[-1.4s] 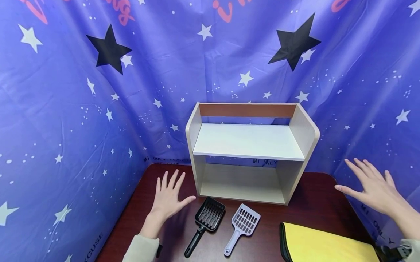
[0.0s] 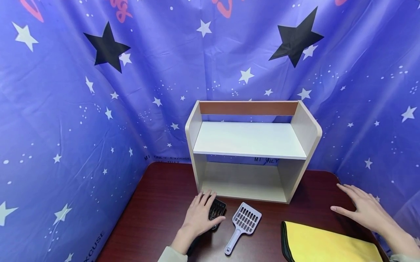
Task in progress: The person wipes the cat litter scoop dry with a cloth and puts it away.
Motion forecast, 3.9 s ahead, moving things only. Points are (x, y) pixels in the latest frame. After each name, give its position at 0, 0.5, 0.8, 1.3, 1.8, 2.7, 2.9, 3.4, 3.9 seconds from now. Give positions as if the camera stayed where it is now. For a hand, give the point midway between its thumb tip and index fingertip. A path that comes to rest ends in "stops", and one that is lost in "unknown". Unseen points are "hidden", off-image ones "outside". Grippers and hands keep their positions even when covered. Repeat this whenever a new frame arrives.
left hand: (223, 206) (231, 213) (235, 218) (238, 226) (239, 232) (238, 236) stops
right hand: (340, 196) (340, 207) (339, 213) (335, 220) (331, 225) (336, 233) (337, 234) (336, 239) (334, 240)

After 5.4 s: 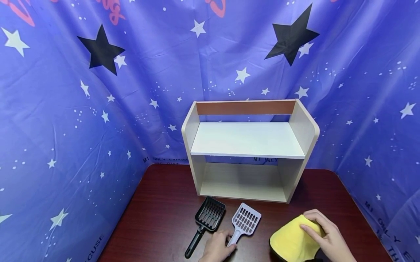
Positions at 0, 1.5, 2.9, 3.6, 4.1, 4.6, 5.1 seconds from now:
yellow cloth: (295, 239) (282, 234) (279, 238) (269, 235) (272, 236) (274, 234) (272, 229)
left hand: (238, 244) (232, 236) (229, 226) (230, 228) (229, 228) (227, 227) (223, 225)
right hand: (306, 226) (296, 220) (269, 219) (263, 215) (266, 214) (270, 213) (271, 211)

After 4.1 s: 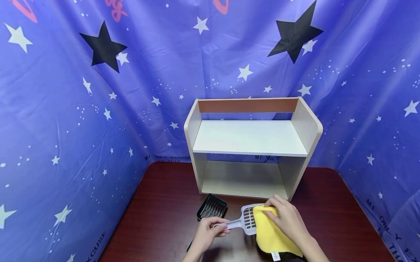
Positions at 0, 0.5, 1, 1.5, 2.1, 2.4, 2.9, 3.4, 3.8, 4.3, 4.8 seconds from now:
light purple litter scoop: (247, 221) (246, 218) (244, 216) (243, 214) (244, 217) (244, 218) (242, 216) (241, 215) (241, 216) (242, 220) (232, 208)
yellow cloth: (274, 234) (276, 232) (274, 227) (271, 225) (266, 227) (267, 227) (271, 226) (277, 224) (279, 216) (276, 211) (272, 218)
left hand: (231, 225) (229, 224) (225, 222) (223, 221) (228, 224) (227, 224) (224, 223) (221, 222) (218, 221) (219, 223) (212, 215)
right hand: (268, 211) (272, 211) (274, 209) (269, 209) (263, 210) (265, 208) (271, 206) (277, 204) (282, 202) (282, 197) (275, 201)

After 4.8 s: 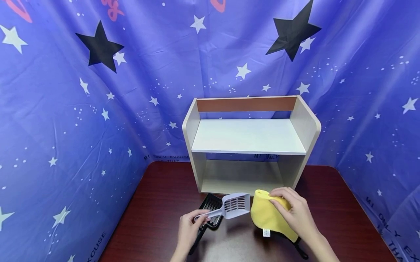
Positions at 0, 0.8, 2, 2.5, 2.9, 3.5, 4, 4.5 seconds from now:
light purple litter scoop: (231, 207) (239, 216) (239, 215) (236, 216) (237, 214) (237, 220) stops
yellow cloth: (271, 217) (266, 231) (278, 229) (278, 223) (268, 230) (263, 234) (271, 232) (278, 230)
left hand: (211, 214) (223, 222) (218, 222) (214, 222) (217, 223) (220, 225) (217, 225) (213, 225)
right hand: (274, 200) (259, 208) (273, 205) (275, 205) (263, 212) (256, 211) (265, 209) (273, 208)

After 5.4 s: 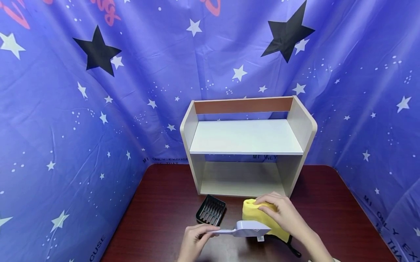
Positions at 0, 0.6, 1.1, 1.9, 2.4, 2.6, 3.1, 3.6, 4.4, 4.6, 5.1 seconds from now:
light purple litter scoop: (245, 229) (243, 227) (240, 226) (234, 222) (230, 220) (230, 220) (234, 220) (232, 218) (221, 181) (216, 167) (209, 147)
yellow cloth: (264, 218) (261, 224) (267, 226) (270, 228) (272, 228) (273, 228) (270, 227) (271, 228) (273, 232) stops
left hand: (220, 232) (218, 231) (216, 229) (209, 226) (206, 226) (206, 226) (209, 226) (207, 224) (198, 196) (196, 186) (194, 168)
right hand: (260, 208) (256, 216) (261, 216) (266, 216) (270, 215) (271, 212) (265, 213) (268, 214) (273, 216) (273, 217) (271, 220)

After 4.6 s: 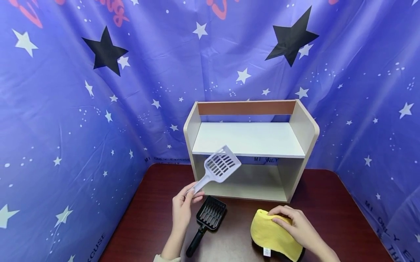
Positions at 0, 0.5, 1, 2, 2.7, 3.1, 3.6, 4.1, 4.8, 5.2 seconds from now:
light purple litter scoop: (219, 168) (211, 147) (213, 143) (215, 142) (216, 138) stops
left hand: (198, 186) (197, 168) (200, 160) (204, 159) (208, 151) (199, 156) (186, 193) (190, 223) (201, 237) (201, 239)
right hand: (274, 219) (272, 221) (271, 222) (270, 222) (269, 223) (270, 222) (269, 220) (266, 218) stops

